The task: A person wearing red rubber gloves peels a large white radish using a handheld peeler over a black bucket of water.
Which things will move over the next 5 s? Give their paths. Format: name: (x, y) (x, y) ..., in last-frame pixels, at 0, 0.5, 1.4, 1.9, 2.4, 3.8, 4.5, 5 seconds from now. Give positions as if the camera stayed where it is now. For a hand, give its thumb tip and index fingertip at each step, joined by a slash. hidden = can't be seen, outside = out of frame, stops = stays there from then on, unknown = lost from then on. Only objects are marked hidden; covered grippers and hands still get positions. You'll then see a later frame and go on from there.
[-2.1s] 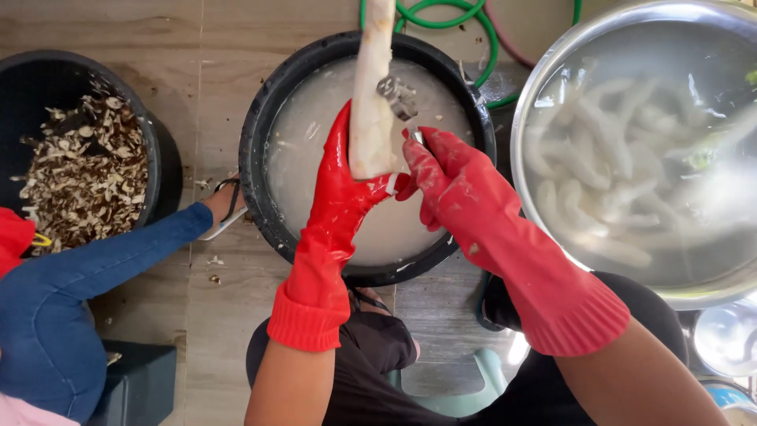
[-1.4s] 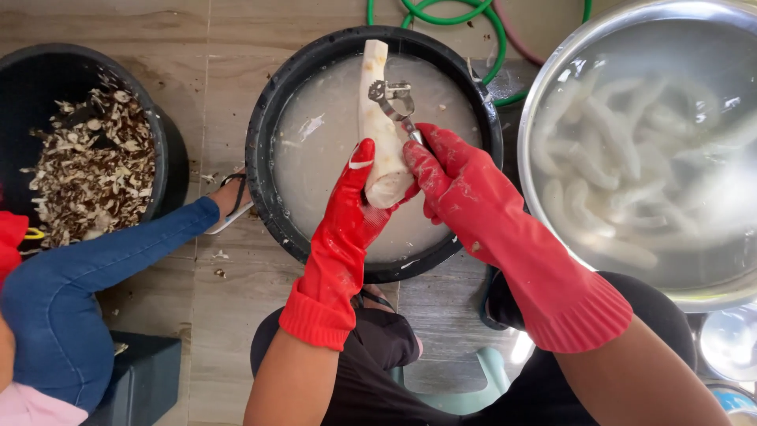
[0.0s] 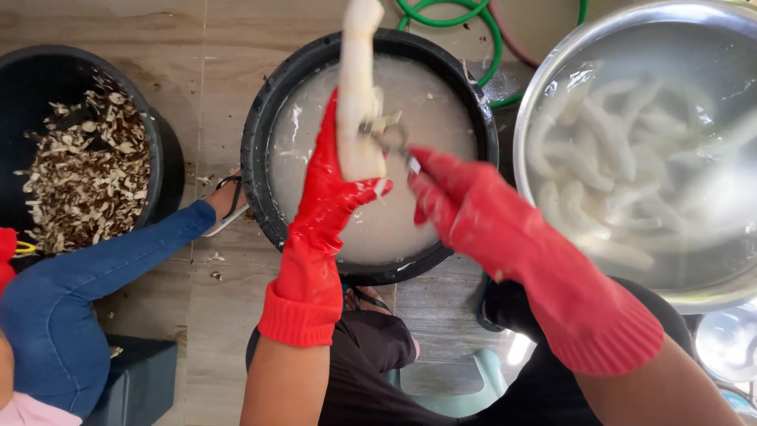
long white peeled root vegetable: (357, 90) (377, 94) (350, 89) (345, 94) (337, 94) (368, 89) (358, 77) (345, 77)
metal Y-shaped peeler: (396, 146) (408, 105) (389, 122) (387, 130) (380, 131) (402, 117) (380, 151) (379, 165)
left hand: (391, 185)/(342, 94) (399, 190)/(351, 97) (380, 180)/(321, 86) (384, 184)/(322, 88) (374, 186)/(316, 89) (377, 175)/(340, 97) (385, 160)/(334, 107) (376, 172)/(317, 105)
right hand: (422, 176)/(408, 148) (418, 152)/(417, 120) (410, 162)/(405, 132) (410, 170)/(403, 142) (403, 177)/(397, 141) (413, 161)/(409, 140) (392, 187)/(395, 168) (392, 192)/(393, 172)

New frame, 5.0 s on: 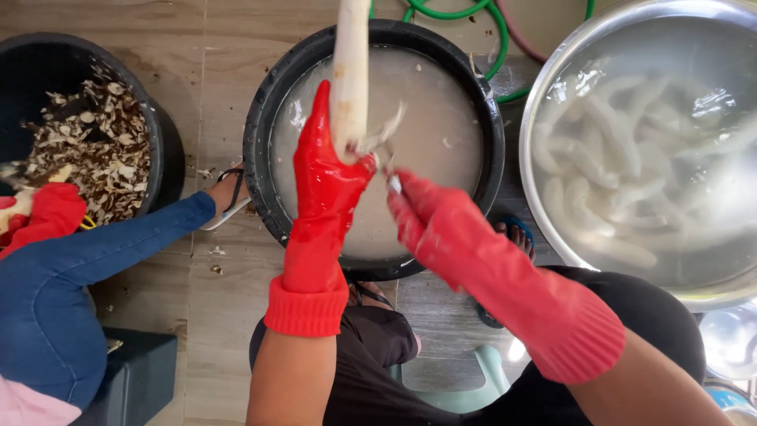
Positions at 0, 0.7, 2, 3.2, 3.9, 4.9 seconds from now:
long white peeled root vegetable: (350, 71) (371, 97) (343, 81) (374, 87) (369, 86) (346, 74)
metal Y-shaped peeler: (383, 161) (402, 112) (377, 147) (412, 69) (414, 60) (372, 152)
left hand: (381, 168)/(322, 100) (356, 137)/(374, 118) (323, 120)/(317, 96) (354, 125)/(348, 97) (342, 124)/(340, 98) (322, 119)/(315, 91)
right hand: (397, 188)/(398, 169) (407, 161)/(401, 153) (402, 180)/(398, 147) (415, 125)/(413, 95) (418, 112)/(418, 83) (389, 189)/(386, 160)

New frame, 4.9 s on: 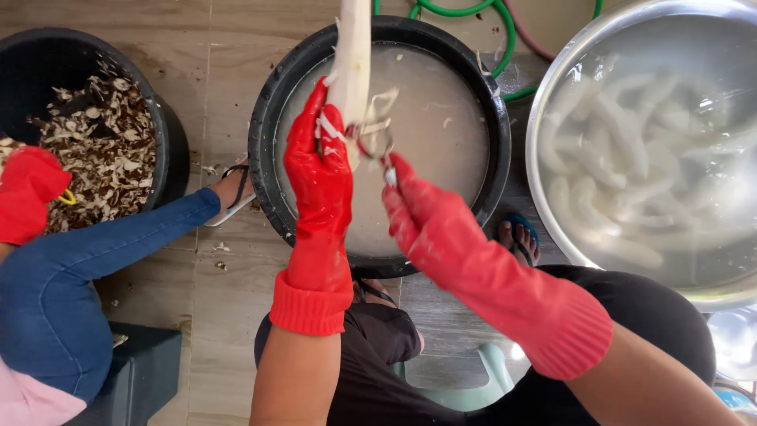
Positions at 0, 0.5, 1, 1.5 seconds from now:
long white peeled root vegetable: (352, 69) (332, 74) (342, 79) (288, 77)
metal Y-shaped peeler: (378, 148) (370, 151) (380, 106) (363, 178)
left hand: (328, 114)/(321, 85) (319, 119)/(300, 94) (304, 109)/(331, 101) (286, 118)/(326, 103)
right hand: (395, 186)/(392, 157) (385, 196)/(383, 168) (394, 158)/(393, 123) (382, 220)/(378, 186)

